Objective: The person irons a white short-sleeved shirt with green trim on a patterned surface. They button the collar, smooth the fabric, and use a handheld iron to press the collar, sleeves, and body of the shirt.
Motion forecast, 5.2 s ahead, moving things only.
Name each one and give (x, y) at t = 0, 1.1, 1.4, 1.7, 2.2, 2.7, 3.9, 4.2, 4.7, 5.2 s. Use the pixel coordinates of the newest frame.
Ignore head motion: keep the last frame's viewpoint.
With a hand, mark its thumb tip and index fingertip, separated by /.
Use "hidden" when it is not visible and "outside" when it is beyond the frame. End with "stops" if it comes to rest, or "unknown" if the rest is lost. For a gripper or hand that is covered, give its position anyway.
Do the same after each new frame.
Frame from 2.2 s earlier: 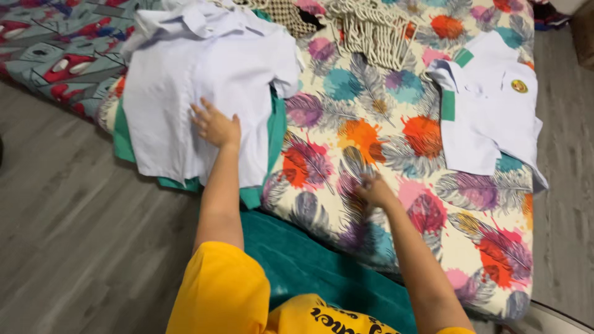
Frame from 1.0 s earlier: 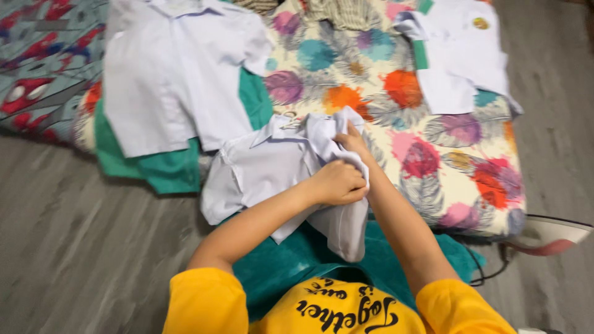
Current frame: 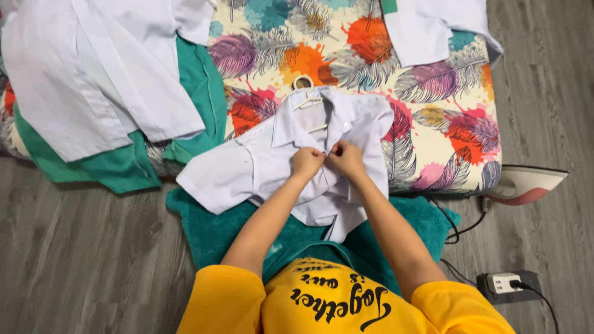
white short-sleeved shirt with green trim: (306, 162) (304, 159) (306, 162) (306, 163) (306, 163) (307, 161) (311, 161) (309, 168) (315, 161) (322, 162)
white plastic hanger: (309, 104) (309, 104) (309, 104) (309, 104) (309, 104) (309, 104) (309, 104) (309, 104) (315, 116) (312, 111)
left hand: (323, 155)/(322, 157) (329, 146)/(327, 147) (330, 141)/(327, 142) (332, 130)/(330, 131) (330, 131)/(329, 131) (329, 130)/(326, 131) (293, 123)/(288, 119) (294, 130)/(276, 112) (279, 114)/(281, 104) (272, 119)/(274, 94)
right hand: (330, 155)/(335, 152) (332, 142)/(330, 144) (335, 138)/(335, 137) (338, 127)/(337, 127) (334, 132)/(334, 133) (334, 128)/(336, 127) (376, 117)/(377, 117) (329, 138)/(325, 128) (302, 154)/(296, 147) (322, 121)/(323, 110)

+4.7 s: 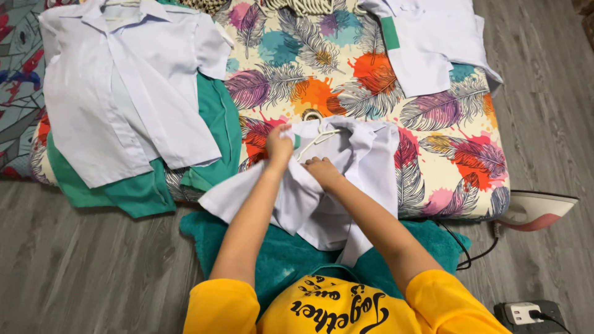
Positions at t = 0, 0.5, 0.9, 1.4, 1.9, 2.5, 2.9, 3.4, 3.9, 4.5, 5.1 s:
white short-sleeved shirt with green trim: (320, 181) (327, 182) (328, 178) (321, 175) (325, 173) (329, 171) (337, 159) (304, 171) (311, 173) stops
white plastic hanger: (319, 138) (316, 133) (327, 72) outside hidden hidden hidden hidden hidden hidden hidden
left hand: (285, 136)/(287, 127) (278, 142)/(280, 118) (290, 154)/(283, 131) (289, 150)/(282, 128) (280, 135)/(275, 121) (385, 179)/(402, 160) (298, 99)/(295, 85) (249, 120)/(246, 105) (310, 129)/(312, 122) (316, 145)/(320, 140) (382, 136)/(385, 129)
right hand: (308, 174)/(301, 168) (326, 142)/(327, 132) (363, 44)/(364, 43) outside (297, 140)/(296, 139) (303, 118)/(296, 107) (311, 139)/(309, 116) (339, 162)/(352, 131) (348, 155)/(350, 150) (325, 143)/(324, 140) (379, 126)/(363, 123)

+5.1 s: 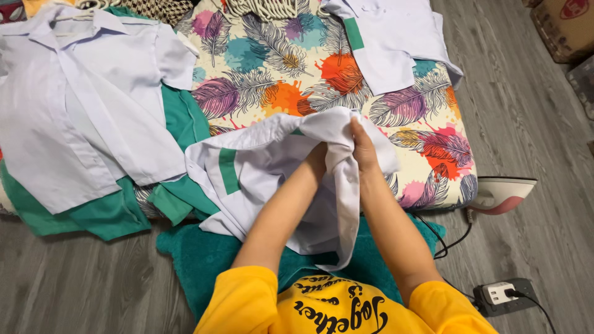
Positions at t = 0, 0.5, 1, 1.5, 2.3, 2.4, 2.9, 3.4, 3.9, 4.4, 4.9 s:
white short-sleeved shirt with green trim: (288, 176) (283, 170) (358, 148) (323, 191) (291, 163) (292, 167) (325, 178) (325, 193) (334, 192) (334, 197) (327, 204)
pink and white iron: (498, 194) (498, 194) (498, 194) (498, 194) (498, 194) (498, 194) (498, 194) (498, 194) (498, 194) (504, 190) (494, 123)
left hand: (353, 133)/(356, 126) (365, 132)/(362, 123) (295, 86)/(281, 74) (303, 122)/(305, 110) (168, 78)/(177, 83) (152, 79)/(156, 85) (235, 105)/(230, 107) (257, 132)/(253, 129) (321, 137)/(324, 129) (337, 150)/(332, 134) (256, 143)/(235, 146)
right hand: (349, 124)/(334, 122) (363, 114)/(356, 110) (483, 109)/(482, 96) (304, 159)/(302, 141) (387, 127)/(386, 120) (416, 135)/(421, 123) (421, 139)/(419, 142) (395, 147)/(397, 147) (469, 170)/(499, 174) (492, 185)/(516, 194) (497, 134)/(511, 124)

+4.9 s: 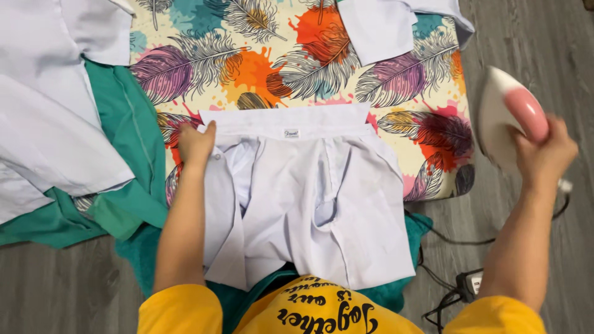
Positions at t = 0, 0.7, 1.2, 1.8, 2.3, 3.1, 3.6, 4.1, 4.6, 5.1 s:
white short-sleeved shirt with green trim: (302, 195) (293, 192) (290, 190) (291, 198) (289, 200) (282, 200) (284, 198) (284, 200) (293, 200) (291, 199)
pink and white iron: (512, 121) (331, 120) (277, 117) (267, 123) (242, 130) (223, 110) (291, 123) (248, 123) (286, 131) (339, 115)
left hand: (215, 123)/(189, 125) (209, 127)/(203, 128) (204, 123)/(199, 124) (207, 142)/(207, 146) (203, 142)/(204, 146) (201, 143)/(200, 148) (208, 142)/(208, 127) (206, 143)/(190, 125) (215, 129)/(215, 114) (235, 126)/(223, 108)
right hand: (513, 135)/(533, 124) (335, 128)/(337, 105) (277, 123)/(281, 101) (266, 123)/(267, 101) (246, 132)/(244, 110) (219, 116)/(229, 97) (288, 126)/(293, 106) (241, 126)/(254, 106) (282, 135)/(294, 114) (331, 117)/(345, 101)

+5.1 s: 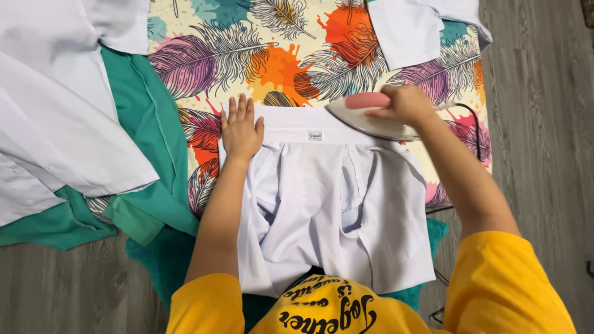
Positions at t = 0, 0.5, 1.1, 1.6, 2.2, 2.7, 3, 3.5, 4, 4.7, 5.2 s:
pink and white iron: (373, 115) (390, 119) (414, 102) (343, 134) (311, 120) (280, 120) (266, 115) (263, 113) (363, 127) (309, 117) (295, 118)
left hand: (261, 118)/(249, 98) (266, 121)/(249, 97) (260, 118)/(241, 96) (237, 109)/(222, 106) (227, 100)/(224, 100) (188, 85)/(186, 86) (197, 82)/(193, 81) (208, 87)/(205, 80) (261, 117)/(249, 96) (233, 115)/(204, 100) (233, 111)/(210, 93)
right hand: (366, 117)/(380, 101) (388, 123)/(402, 107) (403, 95)/(424, 82) (342, 139)/(352, 118) (306, 126)/(317, 106) (279, 126)/(291, 104) (266, 115)/(282, 95) (253, 109)/(272, 93) (360, 130)/(376, 112) (299, 120)/(311, 101) (284, 117)/(303, 100)

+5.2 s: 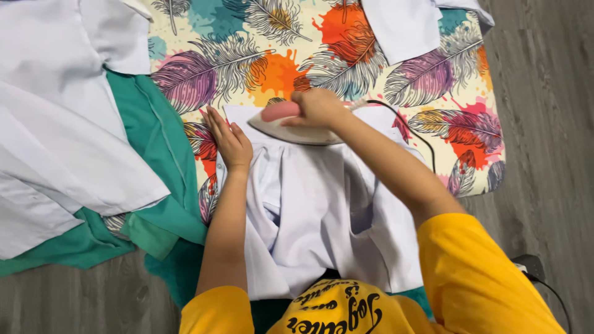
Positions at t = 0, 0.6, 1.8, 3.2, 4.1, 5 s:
white short-sleeved shirt with green trim: (320, 199) (320, 199) (320, 199) (344, 207) (332, 249) (321, 179)
pink and white iron: (293, 123) (396, 123) (531, 196) (513, 207) stops
left hand: (233, 122)/(209, 106) (268, 115)/(254, 95) (391, 114)/(375, 100) (447, 169)/(448, 171) (131, 189)/(117, 181) (216, 93)/(218, 100)
right hand: (283, 123)/(300, 104) (392, 117)/(415, 105) (535, 193)/(550, 205) (409, 179)/(413, 146) (530, 275)/(526, 238) (433, 124)/(450, 113)

